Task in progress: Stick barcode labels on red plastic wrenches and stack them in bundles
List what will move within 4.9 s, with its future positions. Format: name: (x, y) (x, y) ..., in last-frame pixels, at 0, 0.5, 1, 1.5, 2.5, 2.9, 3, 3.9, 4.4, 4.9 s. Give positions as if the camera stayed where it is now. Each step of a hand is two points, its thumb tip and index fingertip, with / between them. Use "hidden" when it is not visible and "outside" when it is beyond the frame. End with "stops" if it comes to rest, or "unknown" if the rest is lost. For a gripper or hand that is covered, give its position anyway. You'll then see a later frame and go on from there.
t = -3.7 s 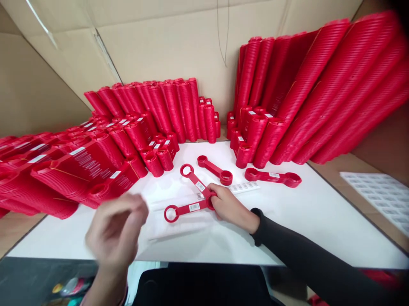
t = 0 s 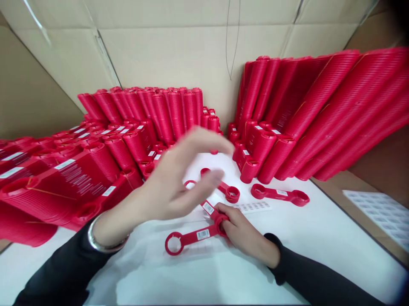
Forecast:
bunch of red plastic wrenches: (207, 228) (206, 226) (210, 211) (206, 221) (212, 212) (212, 215) (210, 217) (202, 231) stops
strip of barcode labels: (242, 207) (242, 207) (242, 207) (242, 207) (210, 205) (208, 206) (207, 210) (204, 217) stops
left hand: (227, 189)/(233, 167) (199, 191)/(199, 181) (187, 194)/(191, 194) (199, 245)/(209, 244) (194, 200)/(197, 202) (193, 205)/(189, 209) (192, 207)/(190, 207) (205, 203)/(199, 211) (206, 203)/(201, 210) (205, 209)/(199, 213)
right hand: (223, 224)/(217, 224) (225, 222)/(217, 223) (230, 216)/(222, 215) (234, 227)/(222, 224) (235, 215)/(224, 213) (230, 213)/(224, 213) (228, 216)/(222, 215) (221, 224)/(213, 223) stops

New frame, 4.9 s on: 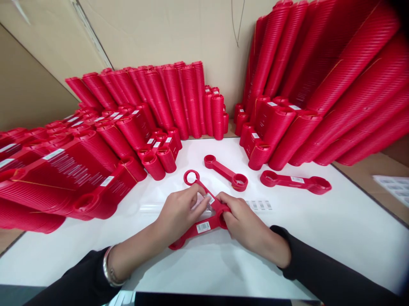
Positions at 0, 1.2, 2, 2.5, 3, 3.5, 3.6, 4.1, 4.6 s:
left hand: (209, 198)/(203, 202) (201, 202)/(205, 200) (210, 193)/(204, 200) (210, 191)/(206, 198) (207, 190)/(202, 185) (186, 181)/(190, 180) (189, 185)/(191, 189) (197, 205)/(206, 200) (198, 204)/(196, 205)

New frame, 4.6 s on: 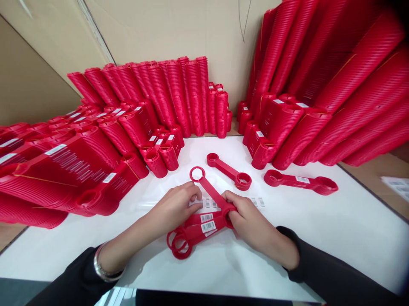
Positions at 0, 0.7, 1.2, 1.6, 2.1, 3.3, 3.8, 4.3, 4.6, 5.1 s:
left hand: (201, 203)/(199, 203) (213, 193)/(208, 199) (212, 193)/(207, 199) (198, 177)/(200, 172) (188, 186)/(193, 188) (212, 193)/(208, 201) (212, 193)/(209, 201) (204, 183)/(199, 175) (190, 173)/(194, 172) (203, 196)/(205, 194)

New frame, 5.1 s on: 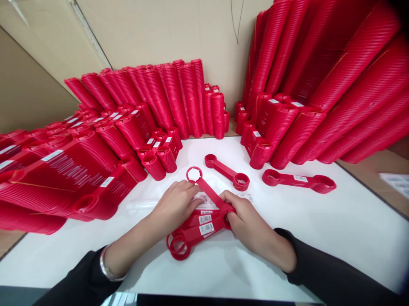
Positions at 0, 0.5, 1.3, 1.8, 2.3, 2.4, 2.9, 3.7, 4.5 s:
bunch of red plastic wrenches: (204, 221) (204, 220) (203, 222) (204, 223) (202, 222) (209, 213) (226, 227) (229, 223) (231, 218)
strip of barcode labels: (204, 201) (207, 204) (218, 196) stops
left hand: (201, 197)/(203, 196) (204, 197)/(201, 205) (209, 190)/(206, 199) (212, 197)/(202, 186) (192, 180)/(192, 173) (196, 188)/(193, 189) (215, 229)/(214, 223) (218, 250)/(218, 209) (215, 233)/(218, 211)
right hand: (230, 213)/(220, 212) (229, 214)/(221, 212) (228, 217)/(220, 215) (229, 219)/(221, 216) (233, 215)/(216, 210) (244, 210)/(223, 200) (257, 218)/(240, 214) (263, 219)/(249, 218) (262, 232)/(245, 210)

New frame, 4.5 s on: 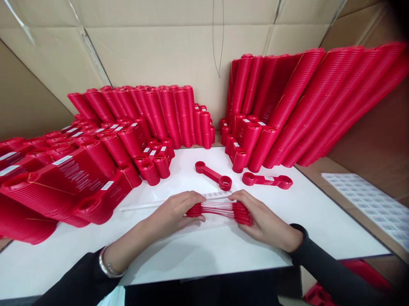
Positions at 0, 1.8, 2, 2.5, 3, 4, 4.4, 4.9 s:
bunch of red plastic wrenches: (217, 208) (279, 167) (277, 170) (271, 175) stops
small stack of red plastic wrenches: (213, 175) (213, 175) (213, 175) (213, 175) (213, 175) (196, 181) stops
left hand: (205, 221)/(207, 203) (272, 175)/(266, 167) (263, 178)/(262, 172) (253, 182)/(256, 176) (229, 167)/(236, 159) (189, 183)/(188, 184) (191, 186)/(191, 181) (191, 187)/(191, 182)
right hand: (241, 219)/(228, 201) (299, 171)/(296, 174) (285, 171)/(288, 173) (276, 177)/(276, 176) (285, 162)/(284, 169) (222, 179)/(215, 175) (208, 185)/(204, 174) (221, 180)/(219, 184)

